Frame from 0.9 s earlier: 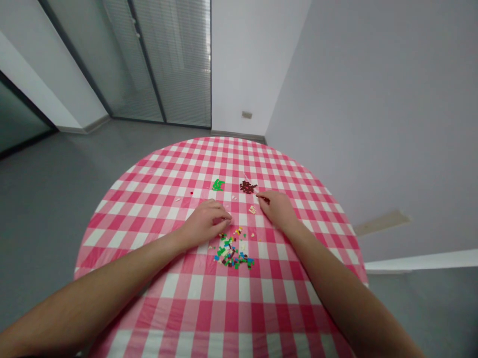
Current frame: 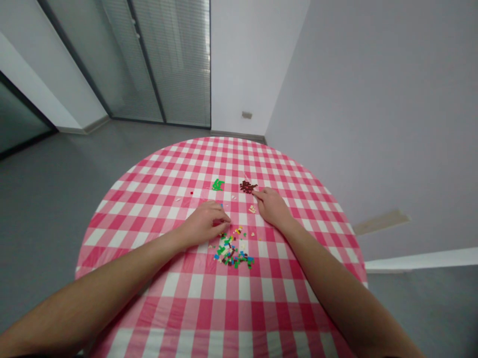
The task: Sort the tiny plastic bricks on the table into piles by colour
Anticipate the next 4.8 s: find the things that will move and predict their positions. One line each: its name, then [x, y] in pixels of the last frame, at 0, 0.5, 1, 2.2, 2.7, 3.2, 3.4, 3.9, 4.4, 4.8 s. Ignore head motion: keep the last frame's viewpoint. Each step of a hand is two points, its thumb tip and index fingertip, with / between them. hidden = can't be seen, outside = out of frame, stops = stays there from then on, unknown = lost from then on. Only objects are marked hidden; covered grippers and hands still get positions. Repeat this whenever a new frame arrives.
dark brown brick: hidden [236, 235] [233, 216] [255, 198] [255, 197] [258, 199] [258, 198] [257, 199] [250, 193] [250, 193]
left hand: [229, 223]/[231, 227] [237, 240]/[236, 242] [232, 214]/[234, 219] [228, 211]/[228, 218] stops
right hand: [258, 197]/[251, 191] [256, 196]/[251, 187] [251, 199]/[246, 196] [260, 197]/[254, 197] [258, 199]/[253, 196] [260, 200]/[256, 199] [259, 198]/[257, 202] [260, 194]/[257, 196] [256, 198]/[251, 193] [256, 227]/[252, 230]

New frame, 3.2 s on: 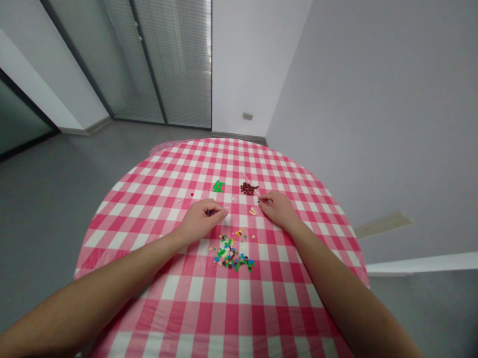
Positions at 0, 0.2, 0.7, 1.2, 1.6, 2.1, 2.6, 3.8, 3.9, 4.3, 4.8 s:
dark brown brick: [259, 201] [259, 200] [258, 201] [251, 194] [251, 195] [251, 195] [251, 195] [251, 195] [251, 195] [251, 195] hidden
tan brick: [254, 237] [254, 237] [254, 237] [254, 237] [253, 235] [257, 227] [262, 213] [256, 209] [256, 208] hidden hidden
left hand: [226, 211]/[225, 219] [226, 211]/[225, 219] [227, 212]/[226, 220] [227, 212]/[226, 220] [227, 214]/[226, 222] [227, 214]/[226, 221] [227, 215]/[225, 223] [231, 228]/[235, 231] [233, 232]/[236, 234] [236, 232]/[235, 238] [227, 218]/[230, 222]
right hand: [260, 202]/[257, 201] [260, 199]/[258, 203] [261, 195]/[257, 198] [257, 199]/[251, 194] [257, 229]/[252, 232] [261, 226]/[258, 233] [263, 212]/[262, 219] unknown

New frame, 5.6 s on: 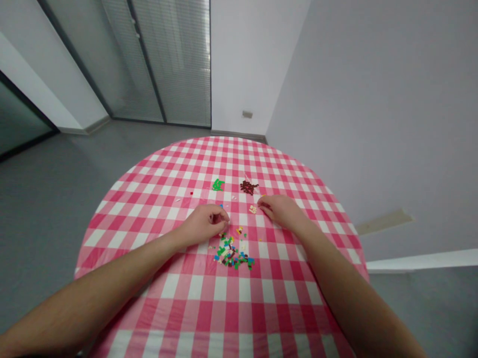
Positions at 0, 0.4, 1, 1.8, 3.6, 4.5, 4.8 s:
tan brick: hidden hidden hidden hidden hidden [214, 248] [222, 230]
left hand: [223, 225]/[227, 228] [223, 225]/[227, 229] [224, 225]/[228, 229] [226, 224]/[230, 226] [201, 245]/[207, 251] [206, 245]/[210, 254] [218, 231]/[221, 234]
right hand: [262, 206]/[259, 208] [263, 207]/[262, 213] [264, 207]/[264, 213] [260, 210]/[260, 215] [264, 220]/[263, 226] [254, 212]/[257, 214] [249, 214]/[252, 216]

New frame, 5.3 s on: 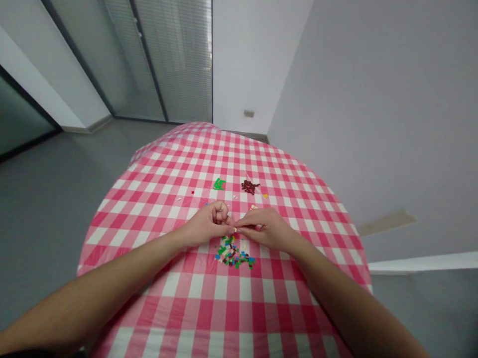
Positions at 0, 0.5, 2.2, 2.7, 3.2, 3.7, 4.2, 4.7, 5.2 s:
tan brick: [235, 230] [249, 220] [257, 212] hidden hidden hidden hidden hidden hidden
green brick: hidden hidden hidden [226, 236] [228, 237] [227, 237] [231, 227] [215, 196] [208, 197]
small green brick: [246, 235] [246, 235] [246, 235] [246, 235] [245, 234] [244, 231] [241, 219] [238, 223] [239, 223]
left hand: [236, 231]/[221, 218] [234, 216]/[223, 210] unknown
right hand: [237, 230]/[231, 232] [249, 222]/[247, 222] [261, 213]/[262, 215] [252, 235]/[245, 239] [249, 236]/[245, 241] [249, 234]/[246, 236] [242, 223]/[239, 221] stops

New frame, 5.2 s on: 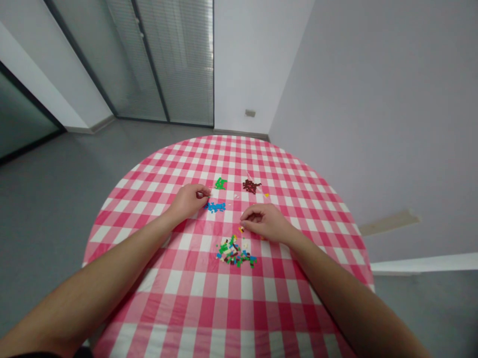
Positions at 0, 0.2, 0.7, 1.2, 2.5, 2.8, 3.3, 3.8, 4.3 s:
green brick: [209, 196] [208, 199] [212, 195] [216, 188] hidden hidden hidden hidden hidden
yellow brick: [241, 229] [241, 229] [241, 229] [241, 229] [241, 229] [241, 229] [241, 229] [252, 213] [261, 200]
left hand: [206, 198]/[210, 195] [203, 198]/[208, 199] [207, 199]/[213, 201] [207, 197]/[215, 198] [210, 191]/[211, 193] [207, 193]/[212, 193] [210, 195]/[215, 195] [209, 192]/[216, 188] [213, 200]/[220, 204]
right hand: [241, 223]/[240, 223] [241, 223]/[241, 223] [242, 222]/[241, 222] [242, 222]/[241, 221] [238, 214]/[246, 213] [242, 211]/[249, 211] [244, 215]/[248, 215] unknown

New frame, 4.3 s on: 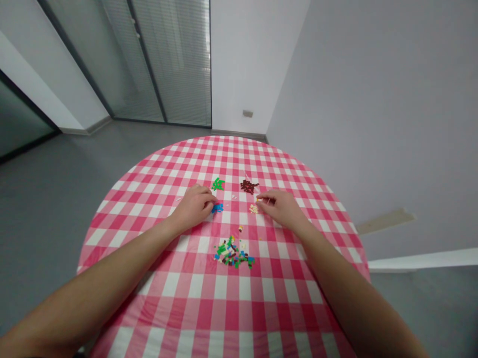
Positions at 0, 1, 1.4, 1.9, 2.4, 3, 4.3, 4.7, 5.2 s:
left hand: [211, 201]/[218, 204] [217, 213]/[223, 220] stops
right hand: [257, 203]/[254, 202] [252, 215]/[247, 218] [242, 228]/[237, 231] [241, 227]/[236, 229] [245, 228]/[239, 232] [246, 225]/[242, 228] [238, 226]/[236, 228] stops

